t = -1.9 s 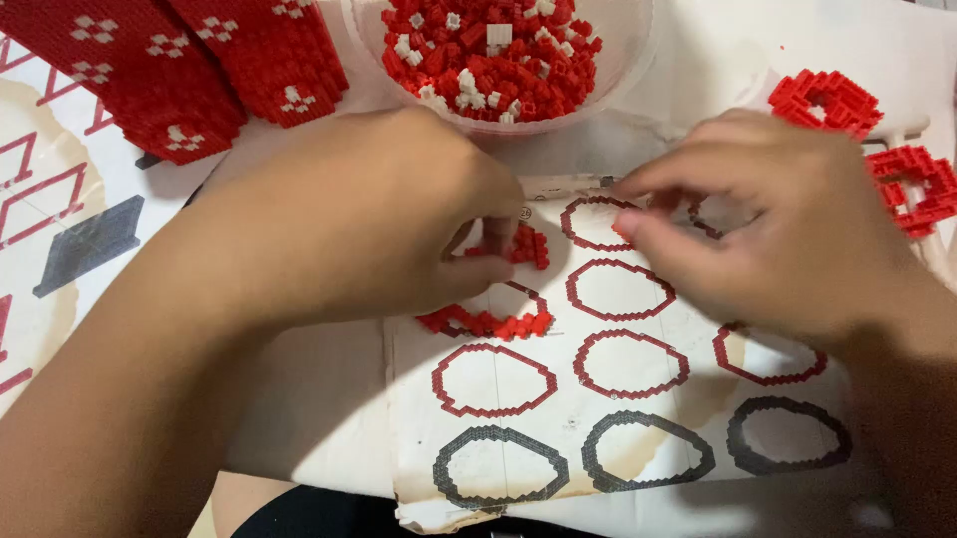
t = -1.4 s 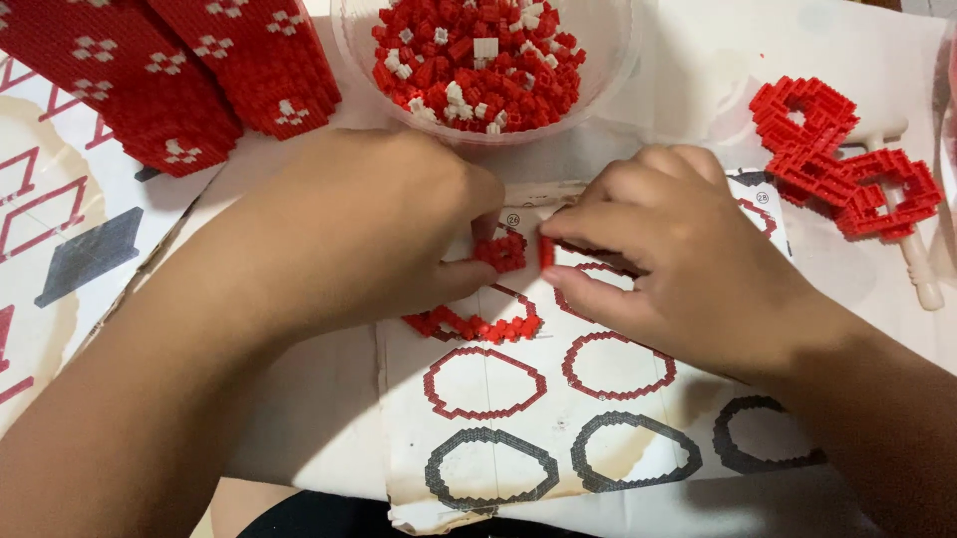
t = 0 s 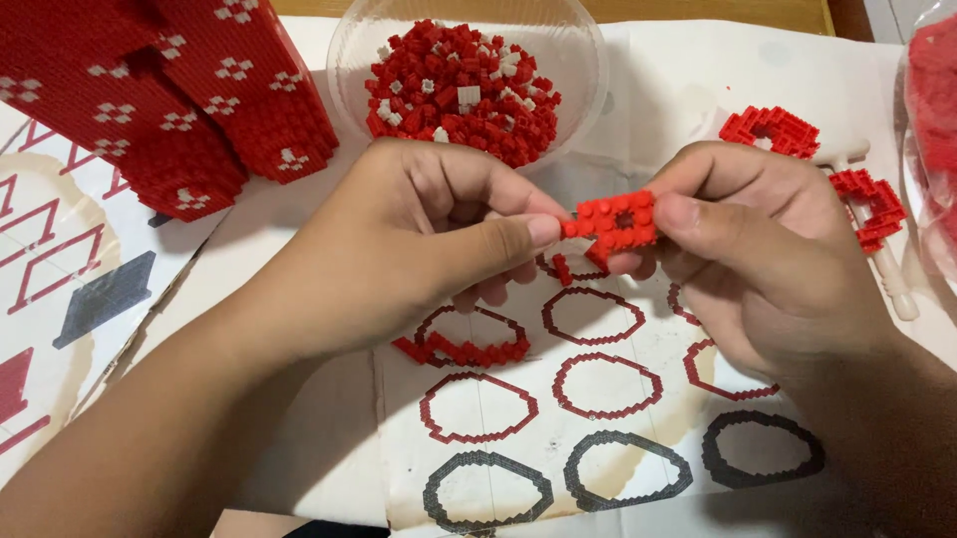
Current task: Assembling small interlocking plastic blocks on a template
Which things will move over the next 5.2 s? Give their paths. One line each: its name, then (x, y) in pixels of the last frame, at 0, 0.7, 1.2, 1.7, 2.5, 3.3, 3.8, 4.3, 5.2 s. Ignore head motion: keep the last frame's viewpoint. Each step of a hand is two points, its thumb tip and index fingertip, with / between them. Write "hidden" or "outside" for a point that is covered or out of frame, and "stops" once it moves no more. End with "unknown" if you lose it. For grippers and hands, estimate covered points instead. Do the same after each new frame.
small red block cluster: (615, 221) (617, 226) (618, 223) (604, 212) (598, 202) (593, 197) (585, 215) (599, 221) (597, 198)
left hand: (560, 230)/(566, 244) (559, 232)/(566, 246) (559, 232)/(563, 243) (567, 230)/(584, 228) (564, 224)/(577, 230) (560, 217)/(565, 213) (578, 233)/(593, 197) (578, 232)/(590, 209) (568, 213)/(566, 160)
right hand: (663, 209)/(643, 218) (666, 224)/(640, 218) (674, 219)/(632, 205) (611, 218)/(629, 218) (603, 199)/(613, 197) (605, 193)/(614, 178) (594, 225)/(616, 194) (601, 230)/(630, 202) (616, 227)/(639, 197)

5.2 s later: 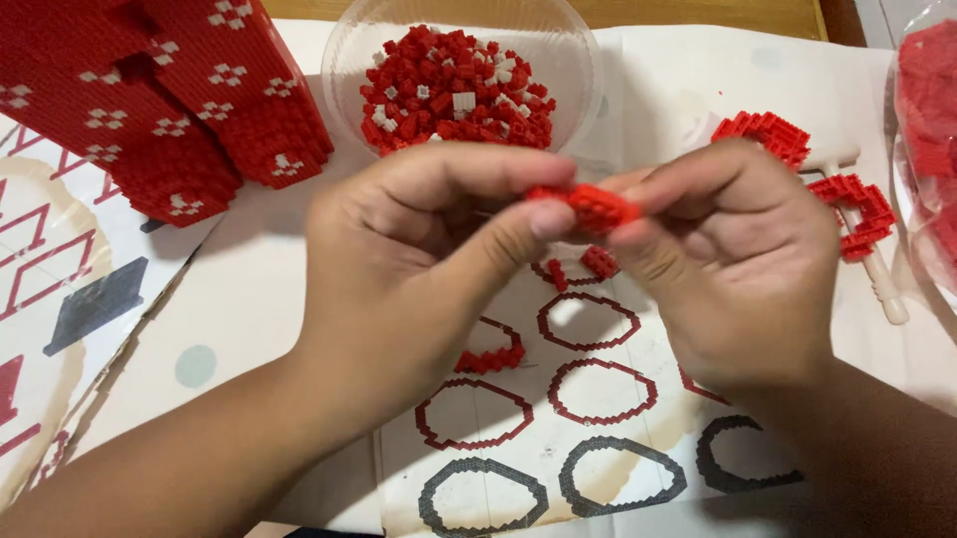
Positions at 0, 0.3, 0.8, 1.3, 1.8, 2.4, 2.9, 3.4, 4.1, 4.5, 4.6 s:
small red block cluster: (589, 206) (567, 233) (581, 203) (585, 203) (591, 220) (588, 206) (593, 210) (600, 229) (590, 208) (595, 221) (595, 222)
left hand: (560, 222)/(558, 169) (574, 236)/(587, 188) (576, 238)/(580, 193) (581, 242)/(594, 180) (580, 248)/(599, 207) (584, 240)/(607, 183) (584, 243)/(598, 190) (589, 254)/(618, 198) (583, 237)/(592, 184) (584, 244)/(597, 215) (585, 247)/(597, 218)
right hand: (608, 235)/(631, 205) (586, 247)/(591, 219) (591, 231)/(598, 205) (586, 232)/(587, 208) (592, 236)/(605, 231) (590, 218)/(593, 210) (609, 224)/(612, 228) (609, 226)/(624, 246) (607, 208)/(613, 221) (609, 215)/(623, 231) (609, 215)/(622, 232)

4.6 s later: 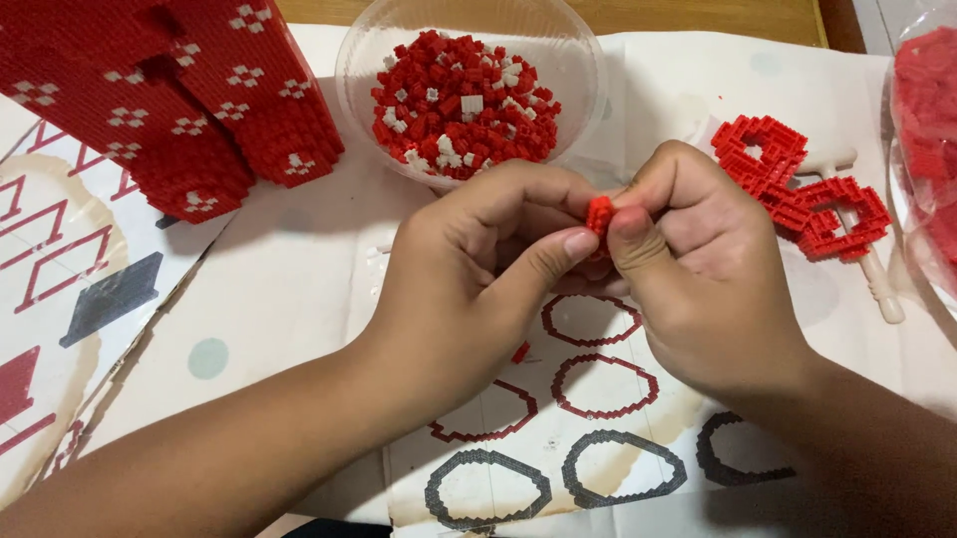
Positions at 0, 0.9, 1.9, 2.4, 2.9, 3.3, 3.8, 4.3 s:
small red block cluster: (600, 218) (613, 230) (560, 201) (572, 215) (535, 176) (548, 182) (558, 190) (582, 232)
left hand: (590, 242)/(602, 214) (602, 255)/(622, 212) (560, 203)/(559, 194) (579, 231)/(576, 202) (548, 184)/(554, 168) (519, 163)/(564, 151) (530, 196)/(570, 170) (568, 224)/(590, 198)
right hand: (613, 212)/(625, 229) (629, 219)/(637, 232) (593, 224)/(572, 215) (582, 237)/(598, 214) (609, 238)/(615, 215) (558, 274)/(556, 254) (599, 251)/(591, 185) (612, 204)/(613, 216)

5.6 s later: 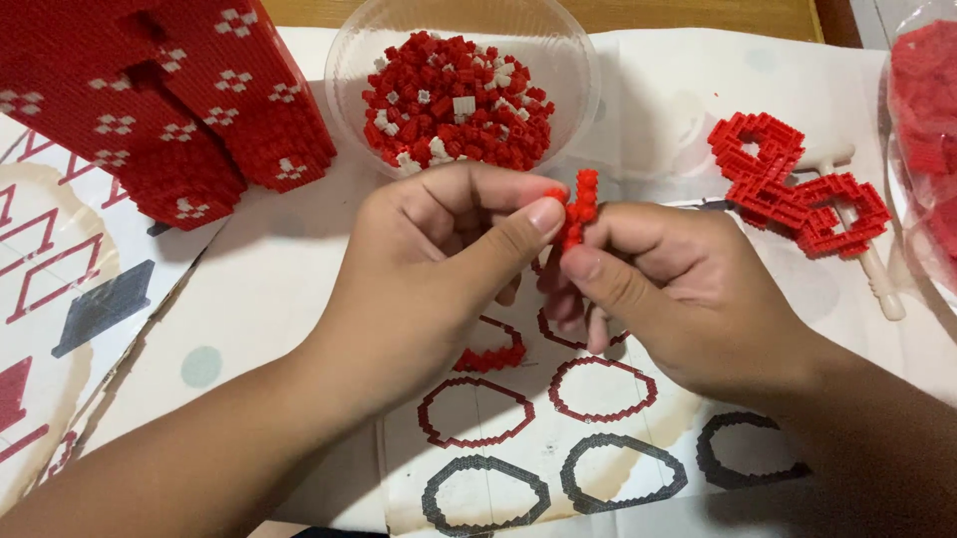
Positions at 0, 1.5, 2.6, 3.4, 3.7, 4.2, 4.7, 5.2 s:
small red block cluster: (576, 215) (537, 312) (584, 241) (564, 229) (566, 225) (569, 223) (574, 221) (568, 252)
left hand: (548, 214)/(558, 198) (535, 210)/(556, 209) (560, 218)/(585, 222) (550, 225)/(565, 197) (554, 224)/(569, 195) (558, 230)/(572, 194) (507, 265)/(487, 297) (562, 235)/(568, 248)
right hand: (570, 262)/(565, 299) (557, 341)/(569, 357) (600, 261)/(590, 306) (571, 250)/(557, 289) (576, 250)/(564, 288) (579, 241)/(584, 281) (583, 244)/(605, 284) (575, 269)/(596, 287)

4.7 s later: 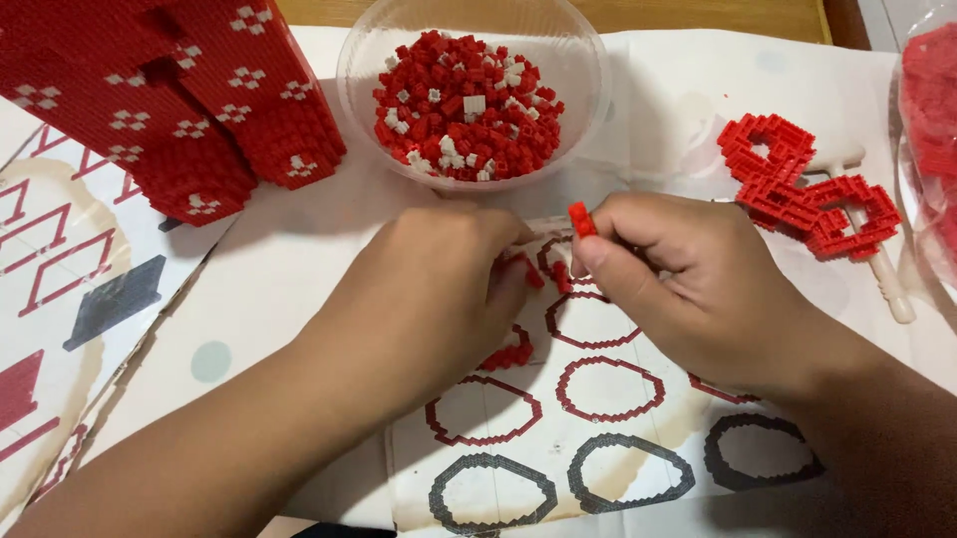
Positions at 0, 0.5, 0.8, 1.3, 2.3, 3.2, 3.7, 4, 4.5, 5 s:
small red block cluster: (582, 221) (575, 251) (554, 333) (571, 277) (582, 273) (582, 273) hidden hidden hidden hidden
curved red block strip: (507, 356) (507, 356) (507, 356) (507, 356) (507, 356) (488, 354) (489, 357) (446, 362) (455, 360) (489, 349)
tiny red brick: hidden hidden hidden hidden (540, 329) (544, 330) (536, 350) (535, 348) (534, 337) (548, 329)
left hand: (514, 264)/(493, 296) (570, 234)/(576, 247) (573, 223)/(577, 226) (558, 256)/(546, 291) (494, 362)/(480, 373) (470, 373)/(437, 383) (469, 375)/(431, 376) (439, 367)/(386, 389) (468, 372)/(415, 350) (480, 380)/(456, 372)
right hand: (591, 244)/(612, 284) (582, 269)/(602, 287) (570, 351)/(550, 350) (572, 309)/(614, 273) (542, 330)/(535, 319) (551, 343)/(552, 317) (542, 357)/(555, 343) (538, 356)/(551, 342) (538, 348)/(548, 335) (554, 345)/(560, 327)

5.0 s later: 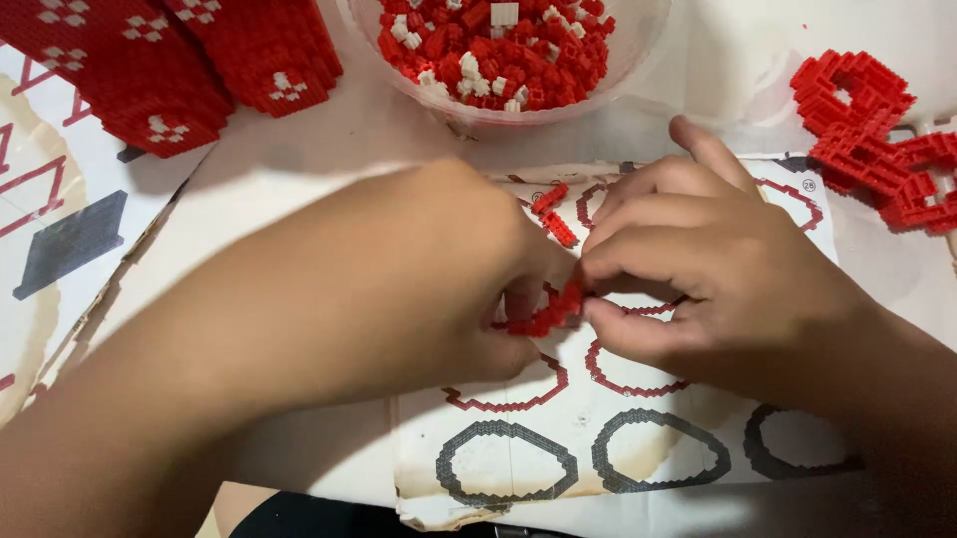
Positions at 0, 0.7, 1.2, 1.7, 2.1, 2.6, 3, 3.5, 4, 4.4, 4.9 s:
curved red block strip: (535, 321) (514, 337) (513, 337) (513, 337) (514, 336) (515, 340) (519, 335) (539, 305) (537, 306) (540, 305) (525, 317)
tiny red brick: (580, 293) (564, 297) stops
left hand: (506, 350)/(478, 341) (510, 337)/(443, 327) (521, 341)/(439, 318) (529, 341)/(442, 315) (529, 341)/(440, 323) (520, 340)/(450, 316) (509, 330)/(504, 331) (504, 309)/(483, 330) (483, 308)/(462, 320) (496, 313)/(463, 324) (510, 335)/(450, 311)
right hand: (586, 311)/(595, 290) (575, 310)/(572, 293) (570, 317)/(570, 295) (570, 315)/(573, 296) (565, 309)/(575, 292) (566, 305)/(572, 293) (591, 288)/(585, 293) (600, 294)/(592, 312) (595, 307)/(605, 320) (597, 308)/(614, 319) (628, 214)/(608, 205)

